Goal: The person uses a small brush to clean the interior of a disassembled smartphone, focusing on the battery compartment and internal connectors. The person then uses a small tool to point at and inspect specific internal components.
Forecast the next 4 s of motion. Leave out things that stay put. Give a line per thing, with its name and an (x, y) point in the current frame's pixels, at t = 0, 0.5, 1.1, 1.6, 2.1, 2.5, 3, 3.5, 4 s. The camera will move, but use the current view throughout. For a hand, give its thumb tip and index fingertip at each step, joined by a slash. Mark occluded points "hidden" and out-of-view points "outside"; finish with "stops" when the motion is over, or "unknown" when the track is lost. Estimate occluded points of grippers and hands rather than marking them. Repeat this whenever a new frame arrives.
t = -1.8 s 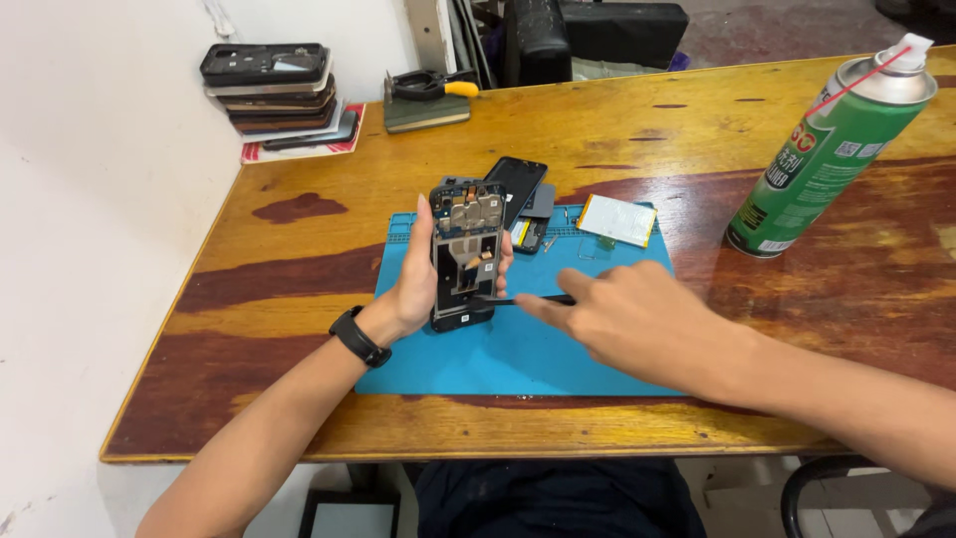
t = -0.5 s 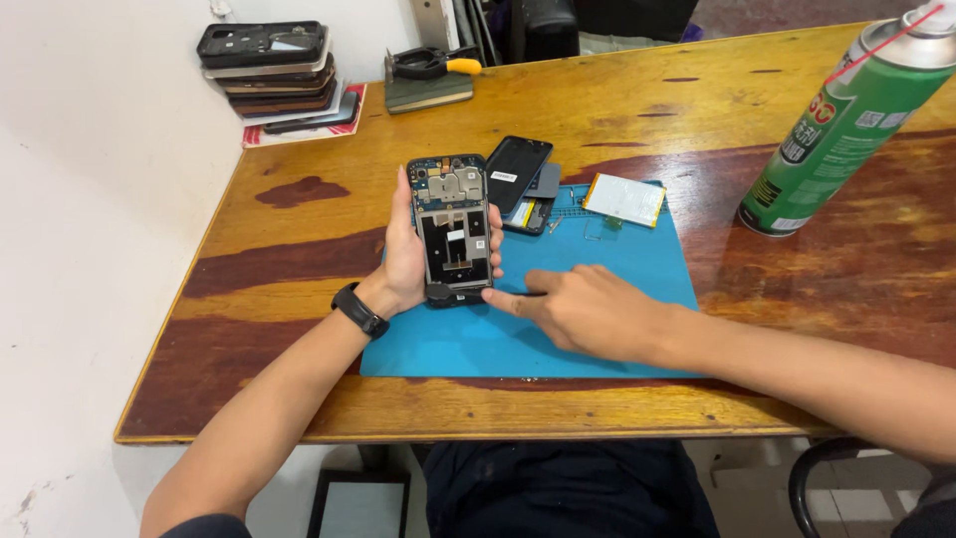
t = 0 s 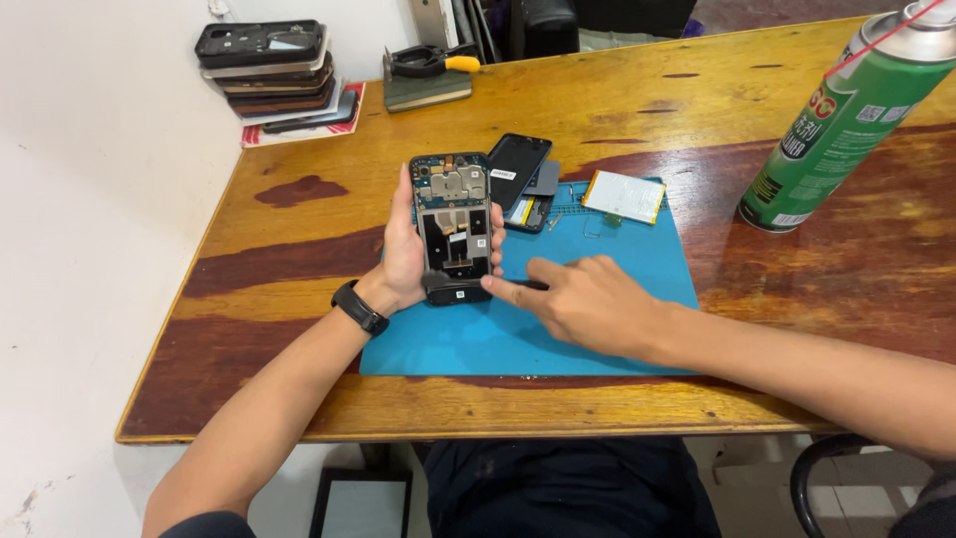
disassembled smartphone with exposed circuit board: (453, 229) (452, 228) (450, 220) (426, 206) (409, 206) (393, 198) (393, 199) (402, 196) (391, 193)
small black brush: (487, 282) (488, 278) (484, 286) (484, 264) (480, 266) (480, 267) (472, 279) (483, 270) (475, 263)
left hand: (398, 166)/(499, 217) (394, 163)/(497, 214) (391, 160)/(493, 211) (349, 169)/(464, 181) (318, 200)/(435, 167) (300, 207)/(428, 176) (306, 194)/(429, 174) (319, 201)/(437, 170) (309, 194)/(417, 161)
right hand: (541, 306)/(487, 283) (536, 303)/(489, 277) (540, 304)/(490, 281) (531, 295)/(489, 265) (529, 293)/(487, 263) (528, 295)/(486, 267) (521, 310)/(472, 274) (533, 285)/(488, 263) (523, 291)/(477, 256)

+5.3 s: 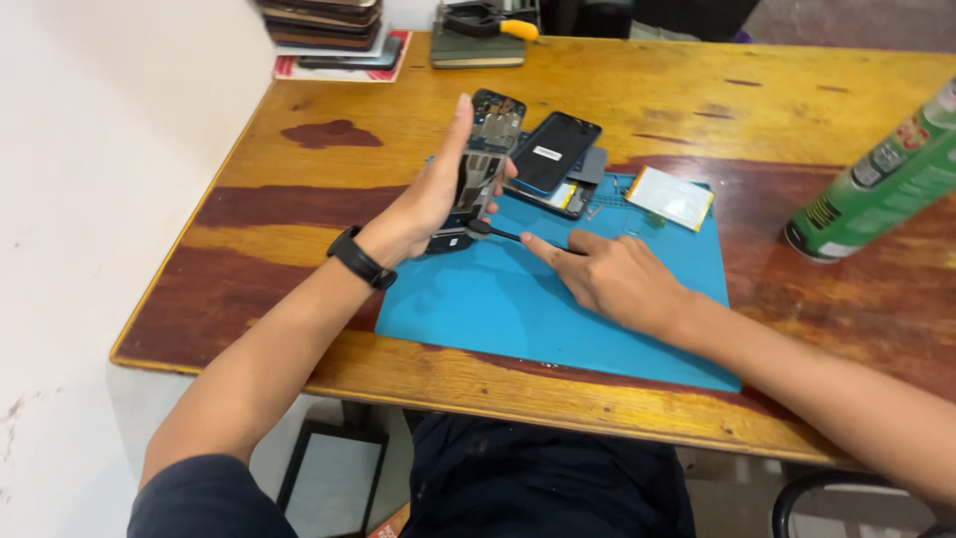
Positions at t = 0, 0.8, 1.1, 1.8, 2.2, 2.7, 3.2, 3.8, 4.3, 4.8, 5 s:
disassembled smartphone with exposed circuit board: (478, 169) (481, 169) (485, 178) (485, 185) (480, 180) (477, 169) (487, 169) (457, 157) (421, 142) stops
small black brush: (520, 239) (512, 245) (517, 248) (523, 237) (534, 240) (534, 208) (525, 245) (534, 258) (508, 252) (493, 203) (490, 248)
left hand: (456, 104)/(506, 180) (463, 103)/(507, 186) (476, 108)/(517, 191) (479, 117)/(519, 191) (466, 104)/(512, 188) (493, 142)/(510, 177) (489, 178)/(514, 174) (457, 157)/(485, 154) (420, 134)/(451, 135) stops
right hand: (565, 272)/(526, 237) (570, 287)/(520, 246) (573, 288)/(518, 250) (569, 267)/(530, 238) (585, 263)/(542, 233) (582, 241)/(543, 211) (566, 275)/(532, 247) (581, 274)/(539, 257) (536, 267)/(534, 268) (509, 208)/(511, 194) (515, 256)/(502, 247)

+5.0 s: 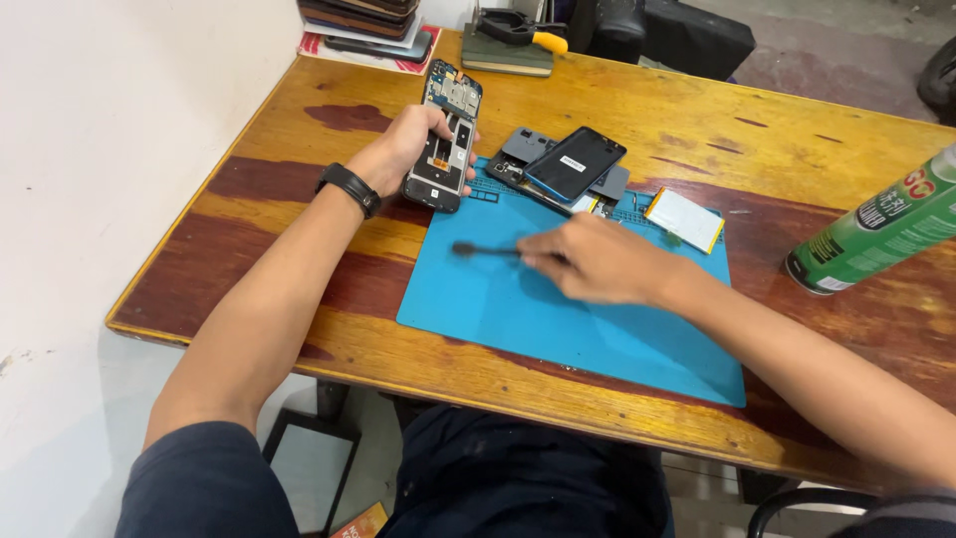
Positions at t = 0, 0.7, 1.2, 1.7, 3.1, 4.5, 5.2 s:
small black brush: (511, 251) (499, 291) (622, 135) (630, 146) (583, 280) (619, 301) (620, 315)
gray phone back cover: (526, 146) (526, 146) (526, 146) (573, 158) (574, 271) (604, 283) (603, 296)
right hand: (536, 262)/(522, 252) (524, 297)/(536, 292) (607, 153)/(653, 178) (619, 187)/(640, 168) (638, 279)/(584, 264) (673, 308)/(607, 276) (668, 321)/(607, 289)

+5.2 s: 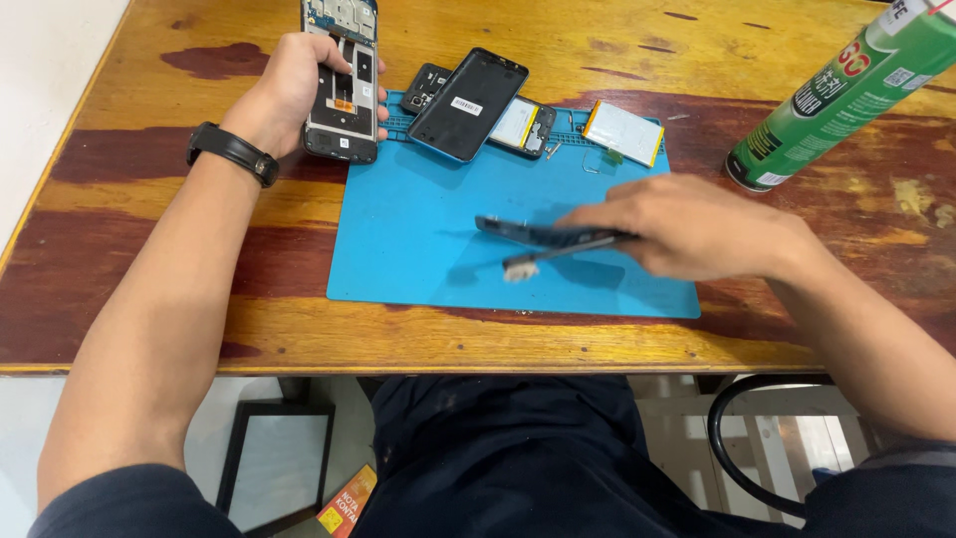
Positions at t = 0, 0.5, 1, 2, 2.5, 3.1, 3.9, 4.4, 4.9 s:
small black brush: (565, 251) (600, 92) (635, 118) (603, 210) (606, 235) (632, 226) (612, 259) (591, 255) (567, 255)
gray phone back cover: (545, 233) (577, 103) (571, 131) stops
right hand: (614, 249)/(548, 225) (606, 125)/(610, 106) (625, 137)/(640, 114) (619, 211)/(627, 221) (623, 234)/(661, 243) (642, 221)/(683, 222) (628, 253)/(670, 242) (609, 254)/(648, 243) (581, 258)/(630, 245)

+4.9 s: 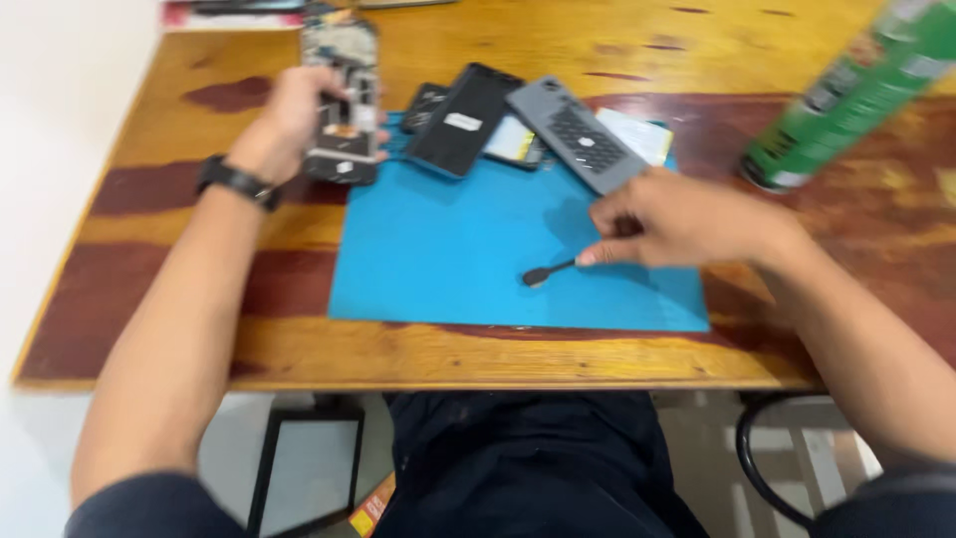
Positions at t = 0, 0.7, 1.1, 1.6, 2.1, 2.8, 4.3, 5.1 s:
disassembled smartphone with exposed circuit board: (342, 97) (343, 90) (337, 91) (335, 94) (340, 91) (351, 105) (365, 93) (356, 103)
small black brush: (572, 263) (526, 246) (475, 277) (453, 262) (419, 265) (421, 284) (635, 191) (646, 205)
left hand: (336, 84)/(377, 90) (342, 85)/(381, 87) (337, 84)/(374, 88) (334, 87)/(367, 94) (337, 84)/(373, 90) (348, 89)/(379, 97) (364, 88)/(402, 91) (356, 96)/(396, 103)
right hand: (585, 267)/(637, 251) (542, 241)/(562, 237) (542, 291)/(473, 270) (507, 265)/(447, 256) (480, 268)/(412, 270) (484, 259)/(413, 276) (662, 206)/(625, 187) (656, 207)/(702, 220)

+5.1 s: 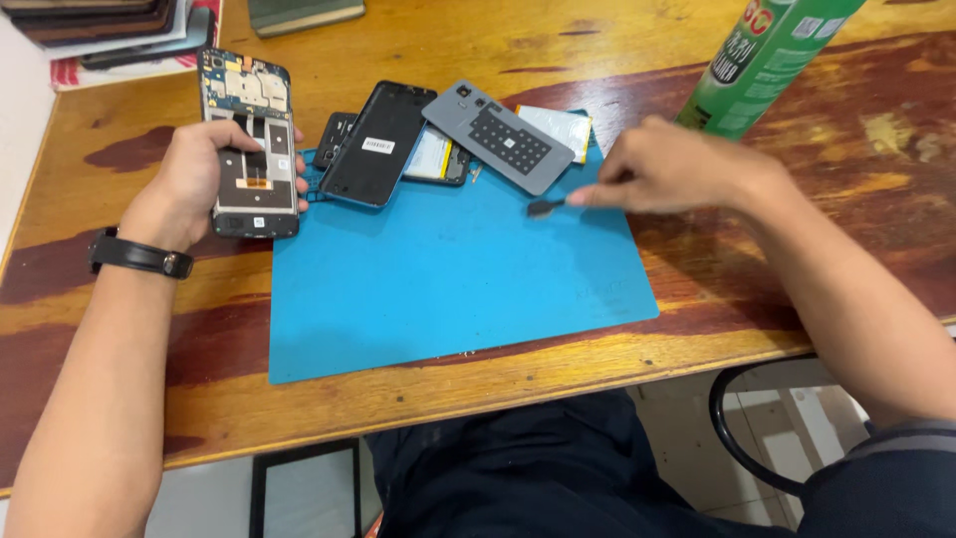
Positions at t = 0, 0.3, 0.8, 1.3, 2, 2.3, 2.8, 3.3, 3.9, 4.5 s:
small black brush: (568, 202) (582, 207) (594, 164) (593, 175) (613, 269) (620, 274) (603, 296) (517, 296) (534, 289) (518, 223)
right hand: (575, 204)/(626, 208) (588, 210)/(637, 219) (597, 166)/(639, 176) (603, 178)/(640, 199) (628, 254)/(667, 256) (631, 271)/(665, 265) (618, 286)/(652, 274) (539, 299)/(587, 297) (537, 281)/(581, 283) (554, 243)/(482, 213)

